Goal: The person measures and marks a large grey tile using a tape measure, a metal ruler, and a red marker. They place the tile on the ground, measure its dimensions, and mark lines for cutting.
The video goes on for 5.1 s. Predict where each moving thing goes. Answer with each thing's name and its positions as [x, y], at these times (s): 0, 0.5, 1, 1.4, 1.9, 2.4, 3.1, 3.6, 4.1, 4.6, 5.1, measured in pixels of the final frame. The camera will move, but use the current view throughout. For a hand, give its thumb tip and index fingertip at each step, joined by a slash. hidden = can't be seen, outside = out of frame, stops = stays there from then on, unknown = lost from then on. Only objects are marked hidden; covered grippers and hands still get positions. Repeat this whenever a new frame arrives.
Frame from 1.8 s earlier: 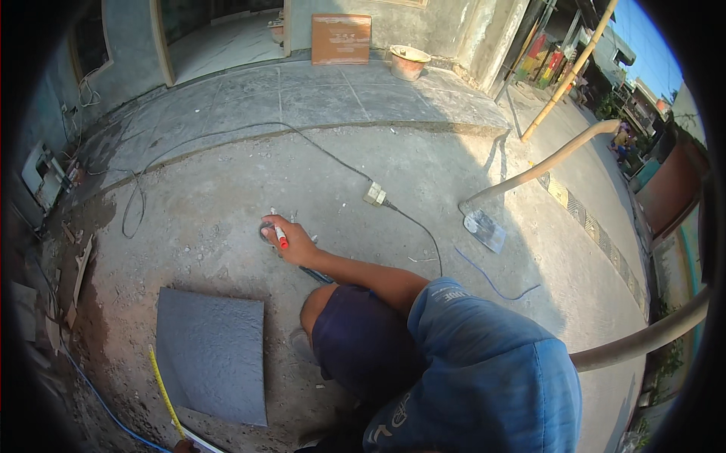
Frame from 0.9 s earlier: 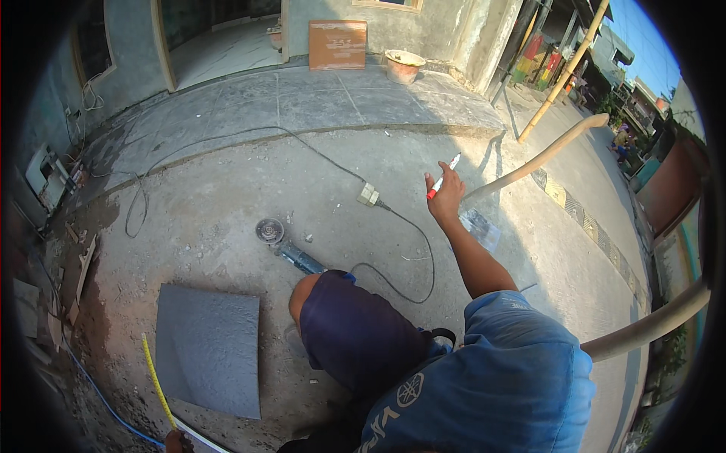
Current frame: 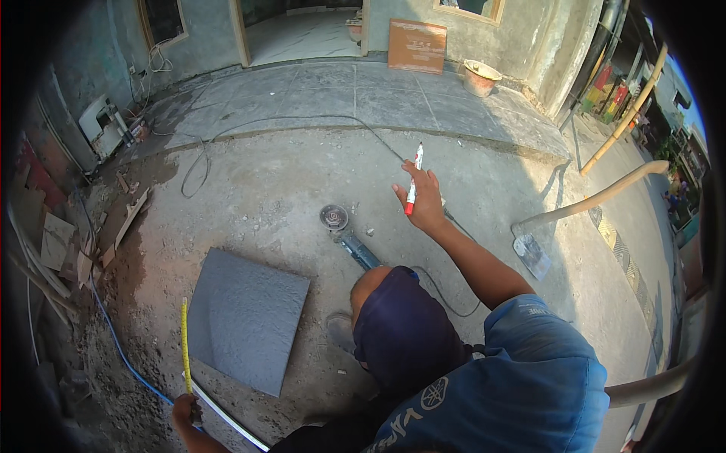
yellow tape measure: [186, 360] [193, 355] [193, 359] [193, 358] [193, 356] [193, 359] [186, 379] [181, 352] [195, 336] [199, 331] [212, 330]
white marker with red cap: [414, 179] [343, 174] [198, 243] [183, 261] [165, 279] [176, 288] [173, 308] [184, 264] [212, 230] [219, 236] [299, 273]
left hand: [189, 396]/[195, 399] [199, 395]/[203, 400] [201, 401]/[204, 403] [201, 400]/[204, 403] [200, 399]/[204, 402] [201, 401]/[204, 404] [192, 401]/[197, 406] [187, 392]/[192, 396] [199, 383]/[203, 387] [200, 373]/[205, 377] [215, 371]/[220, 376]
right hand: [396, 189]/[405, 167] [327, 188]/[328, 162] [198, 271]/[180, 244] [187, 294]/[161, 264] [174, 319]/[142, 289] [186, 324]/[153, 298] [186, 342]/[157, 315] [188, 299]/[162, 266] [208, 257]/[194, 225] [216, 260]/[202, 231] [296, 291]/[290, 270]

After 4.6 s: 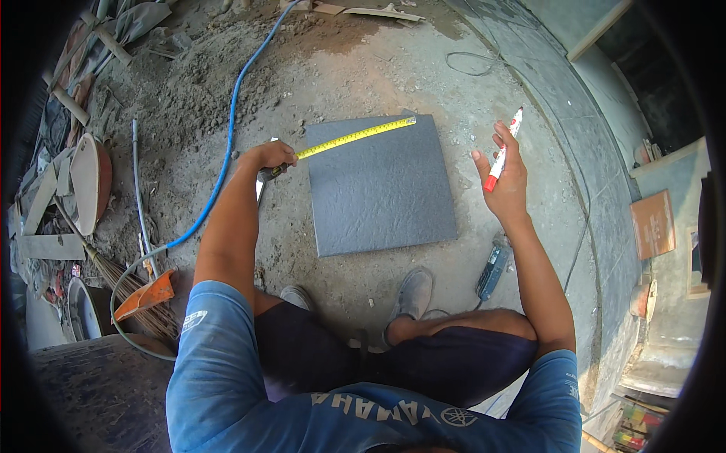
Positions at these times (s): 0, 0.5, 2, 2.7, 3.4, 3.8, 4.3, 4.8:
yellow tape measure: [343, 140] [347, 152] [376, 141] [371, 138] [375, 134] [371, 142] [378, 132] [376, 136]
white marker with red cap: [504, 149] [459, 225] [439, 130] [432, 127] [438, 126] [451, 131] [448, 113] [444, 127]
left hand: [295, 161]/[292, 168] [305, 174]/[301, 181] [328, 163]/[325, 171] [326, 152]/[314, 162] stops
right hand: [474, 154]/[497, 126] [439, 228]/[458, 213] [424, 131]/[437, 120] [418, 125]/[429, 119] [424, 121]/[435, 117] [442, 122]/[454, 120] [433, 103]/[433, 100] [429, 119]/[432, 115]

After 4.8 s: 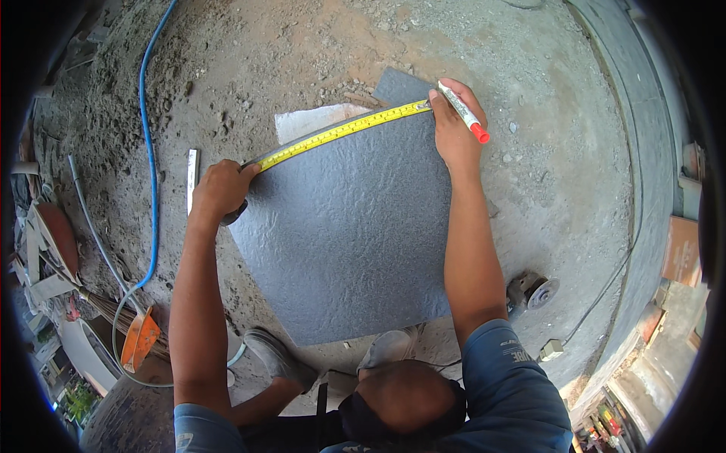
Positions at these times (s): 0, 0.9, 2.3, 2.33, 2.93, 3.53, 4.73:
white marker with red cap: [463, 111] [455, 116] [400, 64] [400, 64] [404, 63] [401, 66] [407, 69]
right hand: [435, 94]/[441, 84] [427, 102]/[436, 85] [375, 91]/[384, 94] [374, 91]/[384, 94] [371, 89]/[383, 93] [370, 94]/[381, 95] [377, 98]/[380, 97]

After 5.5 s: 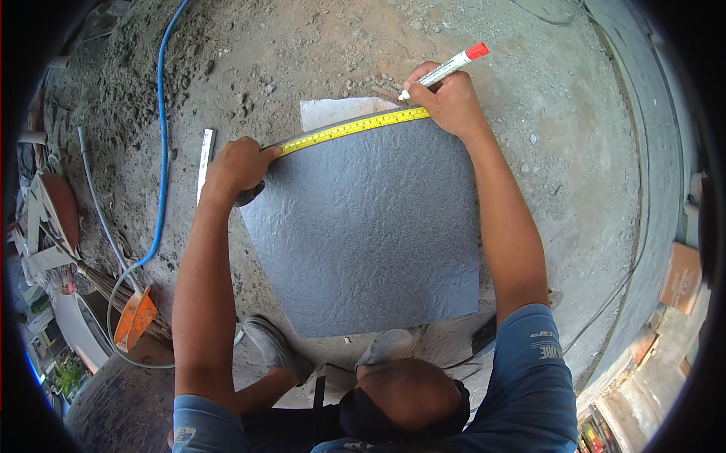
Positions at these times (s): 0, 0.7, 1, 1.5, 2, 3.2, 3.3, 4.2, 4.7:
yellow tape measure: [349, 128] [340, 130] [317, 140] [312, 140] [311, 141] [308, 140] [307, 141] [309, 141] [282, 153]
white marker with red cap: [444, 70] [447, 70] [450, 71] [455, 69] [460, 68] [469, 67] [466, 66] [303, 100] [294, 109]
left hand: [275, 149]/[251, 164] [259, 160]/[240, 178] [241, 170]/[232, 183] [240, 172]/[237, 180] [240, 174]/[234, 187] [242, 169]/[239, 181] [241, 170]/[238, 182] [237, 173]/[235, 185] [233, 174]/[230, 186]
right hand: [408, 86]/[410, 86] [408, 82]/[412, 83] [414, 80]/[417, 83] [419, 77]/[422, 78] [425, 74]/[427, 77] [437, 71]/[437, 74] [435, 70]/[434, 73] [273, 136]/[281, 133] [271, 140]/[279, 139]

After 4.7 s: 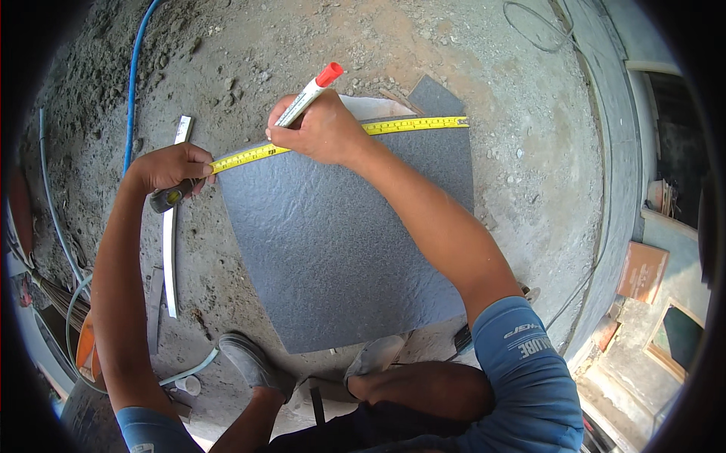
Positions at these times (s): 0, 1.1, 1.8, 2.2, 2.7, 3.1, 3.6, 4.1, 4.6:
yellow tape measure: [272, 149] [301, 141] [302, 140] [301, 140] [301, 141] [302, 141] [300, 141] [314, 143] [359, 285]
white marker with red cap: [305, 100] [315, 98] [316, 99] [317, 99] [317, 98] [320, 98] [318, 99] [377, 159] [544, 268]
left hand: [215, 170]/[209, 184] [223, 169]/[215, 183] [217, 173]/[218, 182] [219, 173]/[219, 182] [220, 172]/[218, 182] [222, 171]/[218, 183] [222, 170]/[218, 183] [212, 181]/[206, 196] [248, 309]/[248, 311]
right hand: [275, 132]/[281, 132] [277, 131]/[283, 127] [279, 131]/[283, 128] [279, 128]/[283, 126] [278, 129]/[283, 126] [279, 127]/[284, 121] [278, 128]/[285, 122] [311, 144]/[315, 104] [547, 244]/[549, 227]

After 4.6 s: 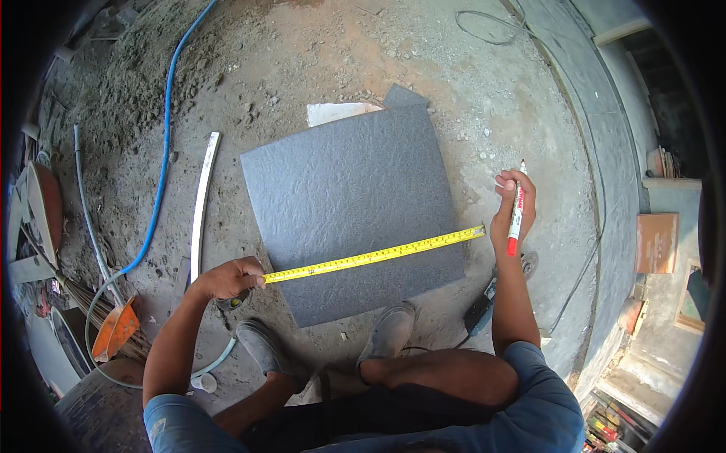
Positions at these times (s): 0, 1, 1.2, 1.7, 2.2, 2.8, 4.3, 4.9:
large grey tile: [354, 213] [357, 177] [358, 170] [360, 178] stops
yellow tape measure: [361, 259] [362, 171] [360, 167] [359, 234] [362, 245] [366, 252] [361, 256] [372, 256]
white marker with red cap: [517, 208] [476, 219] [472, 217] [499, 241] [489, 245] [471, 241] [482, 241] [498, 223]
left hand: [263, 282]/[263, 286] [282, 235]/[284, 246] [276, 226]/[276, 238] [266, 257]/[261, 264] [276, 270]/[272, 277] [277, 273]/[272, 281] [287, 278]/[285, 287] [282, 279]/[280, 287]
right hand: [511, 184]/[511, 172] [470, 200]/[471, 194] [467, 198]/[468, 192] [501, 219]/[501, 213] [486, 225]/[490, 218] [465, 226]/[473, 217] [470, 227]/[478, 216] [470, 218]/[467, 209]

